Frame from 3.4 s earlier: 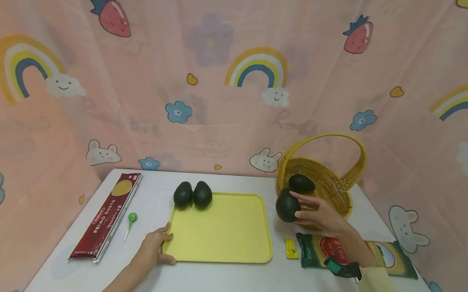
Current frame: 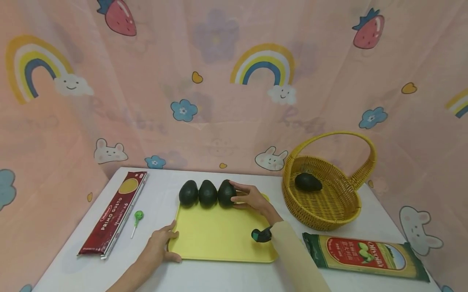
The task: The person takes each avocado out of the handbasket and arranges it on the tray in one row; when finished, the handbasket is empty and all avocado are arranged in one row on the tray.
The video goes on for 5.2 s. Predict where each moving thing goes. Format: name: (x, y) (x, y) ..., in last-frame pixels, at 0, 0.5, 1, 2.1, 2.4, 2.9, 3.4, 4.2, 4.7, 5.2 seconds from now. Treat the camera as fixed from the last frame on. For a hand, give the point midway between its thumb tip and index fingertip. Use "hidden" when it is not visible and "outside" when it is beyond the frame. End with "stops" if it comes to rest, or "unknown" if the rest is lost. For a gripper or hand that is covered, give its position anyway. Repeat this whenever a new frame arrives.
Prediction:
dark green avocado: (308, 182) (308, 182) (308, 182) (308, 182) (307, 181) (306, 181) (300, 187) (301, 187) (302, 190) (304, 190)
right hand: (237, 190) (244, 189) (259, 191) (322, 178) (319, 175) (317, 176) (308, 182) (310, 181) (310, 186) (313, 186)

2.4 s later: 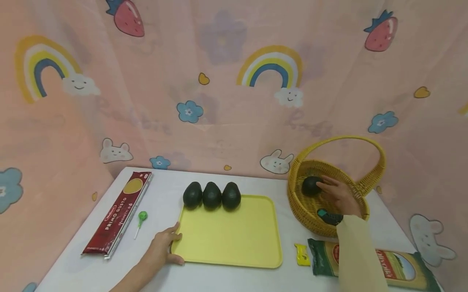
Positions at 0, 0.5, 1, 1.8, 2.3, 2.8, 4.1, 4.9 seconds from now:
dark green avocado: (313, 186) (313, 185) (306, 192) (307, 192) (308, 194) (310, 195) (278, 200) (258, 205)
right hand: (325, 179) (324, 181) (314, 186) (316, 186) (316, 190) (320, 191) (287, 201) (266, 203)

